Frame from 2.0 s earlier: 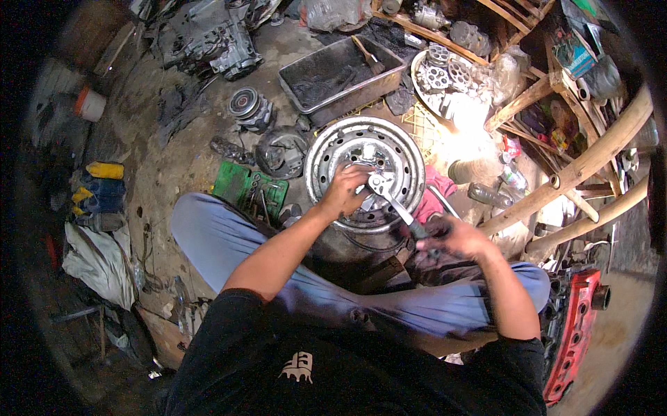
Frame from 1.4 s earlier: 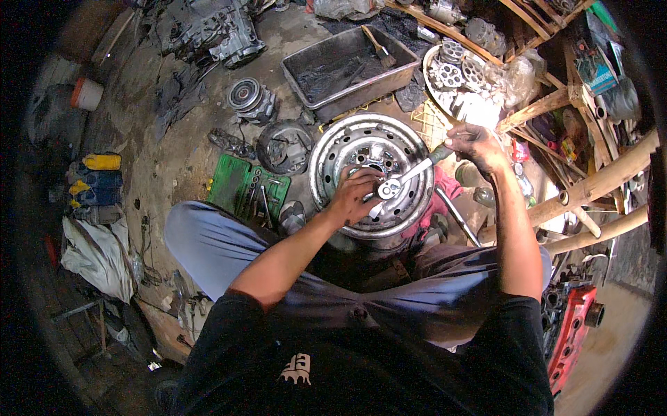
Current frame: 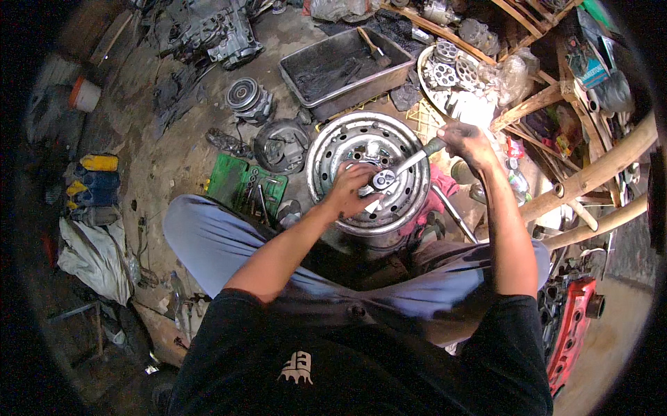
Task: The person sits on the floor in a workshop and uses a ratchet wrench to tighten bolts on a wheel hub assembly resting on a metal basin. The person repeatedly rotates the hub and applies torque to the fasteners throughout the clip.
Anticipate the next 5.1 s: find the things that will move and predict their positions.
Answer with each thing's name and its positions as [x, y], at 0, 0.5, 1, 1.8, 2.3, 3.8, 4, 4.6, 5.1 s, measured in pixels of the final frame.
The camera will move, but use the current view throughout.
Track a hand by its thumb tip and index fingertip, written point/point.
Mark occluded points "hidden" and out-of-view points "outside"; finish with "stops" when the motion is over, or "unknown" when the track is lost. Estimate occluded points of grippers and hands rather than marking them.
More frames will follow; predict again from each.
chrome ratchet wrench with dark grip: [413, 160] [413, 211] [424, 186] [417, 197] [418, 200] [420, 163] [420, 177] [417, 203] [416, 171]
right hand: [442, 135]/[444, 133] [438, 237]/[443, 233] [459, 191]/[457, 187] [445, 214]/[450, 213] [451, 217]/[447, 211] [447, 142]/[450, 144] [453, 168]/[454, 172] [446, 211]/[443, 209] [441, 157]/[443, 158]

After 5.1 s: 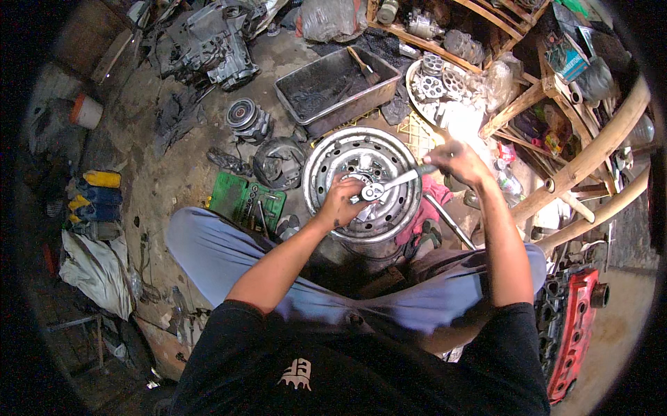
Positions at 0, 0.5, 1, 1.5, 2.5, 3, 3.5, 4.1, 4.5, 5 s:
chrome ratchet wrench with dark grip: [404, 178] [395, 224] [406, 177] [398, 227] [387, 226] [405, 173] [390, 228] [406, 172] [401, 219] [404, 167]
right hand: [427, 163]/[429, 164] [409, 245]/[409, 240] [428, 164]/[430, 159] [413, 255]/[412, 238] [407, 274]/[407, 268] [440, 149]/[440, 156] [409, 274]/[411, 265] [437, 151]/[435, 151] [427, 253]/[422, 241] [426, 138]/[429, 136]

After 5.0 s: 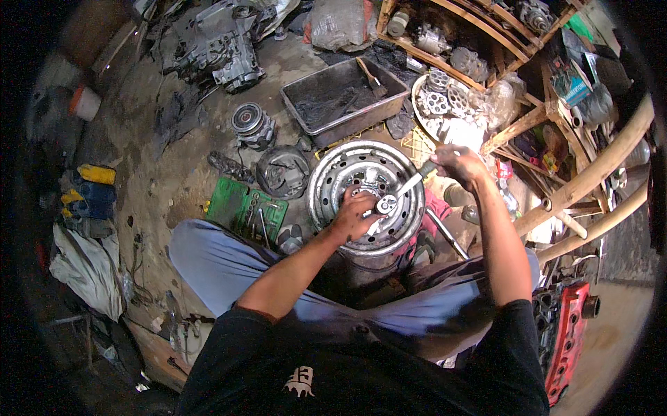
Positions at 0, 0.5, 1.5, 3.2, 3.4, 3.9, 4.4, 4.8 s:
chrome ratchet wrench with dark grip: [411, 183] [375, 173] [391, 171] [419, 217] [416, 223] [395, 245] [418, 215] [399, 172]
left hand: [383, 219]/[382, 207] [379, 220]/[380, 208] [384, 219]/[379, 211] [377, 211]/[387, 192] [375, 213]/[386, 193] [373, 214]/[379, 201] [377, 216]/[379, 205] [380, 218]/[382, 206]
right hand: [434, 157]/[437, 154] [360, 144]/[373, 130] [392, 140]/[401, 134] [459, 226]/[460, 230] [454, 235]/[454, 239] [412, 274]/[412, 276] [460, 213]/[450, 217] [405, 134]/[407, 144]

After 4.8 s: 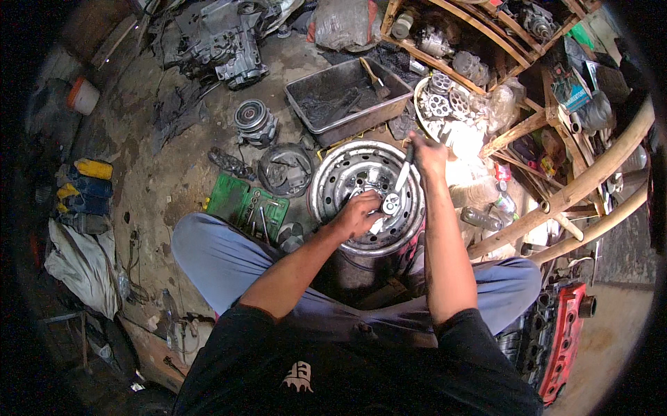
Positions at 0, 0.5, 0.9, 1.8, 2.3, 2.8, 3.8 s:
chrome ratchet wrench with dark grip: [403, 173] [425, 195] [399, 244] [411, 177] [407, 175] [404, 242] [403, 172]
right hand: [411, 135]/[412, 145] [454, 179]/[449, 183] [411, 274]/[398, 273] [423, 141]/[423, 153] [417, 138]/[416, 145] [418, 273]/[407, 276] [404, 132]/[405, 143]

